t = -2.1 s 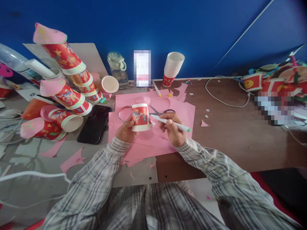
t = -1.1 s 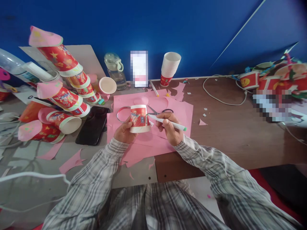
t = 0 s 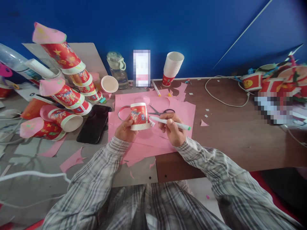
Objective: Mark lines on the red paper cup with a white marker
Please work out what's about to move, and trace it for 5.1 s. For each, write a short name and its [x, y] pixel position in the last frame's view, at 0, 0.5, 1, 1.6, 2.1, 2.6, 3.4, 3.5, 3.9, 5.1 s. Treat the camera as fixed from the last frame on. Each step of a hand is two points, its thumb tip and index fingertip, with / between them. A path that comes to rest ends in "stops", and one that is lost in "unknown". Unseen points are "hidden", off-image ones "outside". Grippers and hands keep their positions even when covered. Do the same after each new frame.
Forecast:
right hand: [170, 120]/[161, 119] [170, 118]/[162, 116] [166, 125]/[157, 124] [169, 120]/[160, 119] [168, 123]/[158, 124] [171, 120]/[161, 120] [169, 120]/[160, 121] [169, 120]/[160, 120] [168, 122]/[159, 122] [166, 122]/[159, 118]

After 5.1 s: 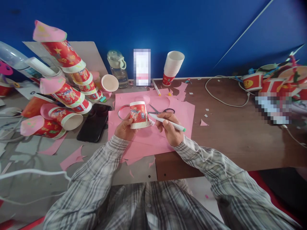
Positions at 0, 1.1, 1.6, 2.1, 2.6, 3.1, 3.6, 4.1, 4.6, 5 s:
white marker with green end: [167, 122] [162, 138] [162, 139] [162, 141] [162, 143] [168, 126] [166, 125] stops
left hand: [134, 120]/[137, 112] [136, 121]/[137, 112] [139, 122]/[139, 113] [135, 119]/[139, 112] [136, 118]/[144, 113] [141, 121]/[144, 114] stops
right hand: [165, 121]/[159, 118] [155, 137]/[151, 131] [153, 137]/[151, 132] [153, 141]/[150, 136] [154, 142]/[151, 137] [161, 124]/[159, 118] [159, 124]/[157, 119] stops

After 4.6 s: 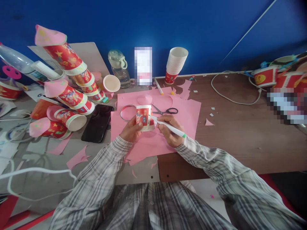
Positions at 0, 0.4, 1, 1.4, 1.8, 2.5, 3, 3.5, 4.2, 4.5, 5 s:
red patterned paper cup: [145, 118] [144, 118] [143, 117] [144, 118] [140, 115] [143, 117] [140, 115] [137, 114] [141, 116] stops
white marker with green end: [169, 127] [168, 127] [168, 128] [166, 128] [165, 128] [164, 130] [164, 130] [163, 129] [163, 130] stops
left hand: [143, 124]/[146, 115] [144, 124]/[146, 116] [144, 124]/[145, 115] [146, 124]/[146, 116] [141, 121]/[141, 114] [144, 124]/[144, 115] [142, 122]/[142, 113] [138, 119]/[138, 111] [143, 123]/[142, 114] [145, 124]/[143, 115] [145, 124]/[143, 114]
right hand: [161, 125]/[159, 120] [161, 125]/[158, 121] [160, 128]/[157, 121] [159, 127]/[156, 121] [159, 128]/[156, 122] [158, 130]/[154, 122] [158, 129]/[154, 123] [157, 129]/[154, 123] [158, 132]/[153, 124] [157, 132]/[152, 124] [155, 132]/[150, 124]

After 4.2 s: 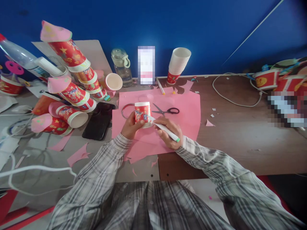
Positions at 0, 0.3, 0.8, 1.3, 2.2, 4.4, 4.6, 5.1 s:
red patterned paper cup: [143, 114] [145, 114] [144, 115] [138, 111] [138, 111] [141, 113] stops
white marker with green end: [165, 129] [165, 130] [163, 129] [164, 129] [166, 129] [166, 97] [159, 88] [153, 79]
left hand: [145, 121]/[144, 113] [147, 122]/[145, 113] [147, 122]/[144, 113] [140, 117]/[140, 109] [139, 116]/[139, 108] [143, 120]/[141, 111] stops
right hand: [160, 131]/[155, 122] [158, 130]/[154, 123] [157, 130]/[153, 123] [159, 130]/[154, 123] [161, 128]/[157, 122] [162, 99]/[159, 91] [155, 92]/[153, 84] [152, 87]/[150, 75]

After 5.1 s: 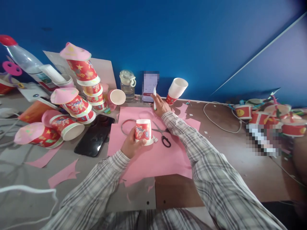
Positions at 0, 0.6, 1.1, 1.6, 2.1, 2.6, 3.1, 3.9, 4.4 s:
white marker with green end: [155, 99] [154, 99] [168, 105] [165, 140] [166, 141] [171, 149] [170, 150] [172, 147] [171, 147]
left hand: [147, 140]/[145, 129] [147, 141]/[146, 129] [146, 140]/[144, 128] [142, 136]/[144, 127] [142, 133]/[143, 127] [138, 134]/[140, 128] stops
right hand: [153, 105]/[153, 95] [153, 106]/[152, 95] [162, 110]/[164, 98] [158, 145]/[161, 132] [160, 146]/[162, 133] [174, 151]/[162, 144] [171, 151]/[159, 144] [175, 147]/[162, 143] [173, 145]/[161, 143]

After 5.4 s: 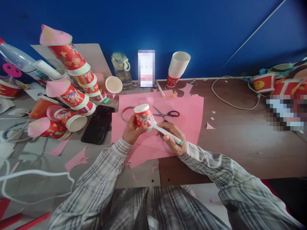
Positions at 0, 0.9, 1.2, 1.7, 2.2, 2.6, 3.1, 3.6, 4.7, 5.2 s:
white marker with green end: [166, 133] [167, 132] [169, 130] [169, 128] [169, 126] [169, 127] [166, 131] [170, 129] [170, 131] [167, 134]
left hand: [148, 126]/[143, 115] [144, 124]/[140, 115] [144, 123]/[140, 113] [146, 126]/[142, 116] [144, 123]/[140, 114] [144, 124]/[140, 115] [144, 124]/[139, 114] [144, 124]/[141, 115] [138, 122]/[140, 116] [139, 122]/[140, 116]
right hand: [166, 137]/[159, 125] [165, 132]/[159, 125] [167, 128]/[161, 125] [167, 129]/[160, 122] [168, 125]/[162, 123] [168, 128]/[163, 122] [163, 131]/[158, 126] [169, 128]/[163, 124] [167, 131]/[161, 126] [164, 133]/[158, 129]

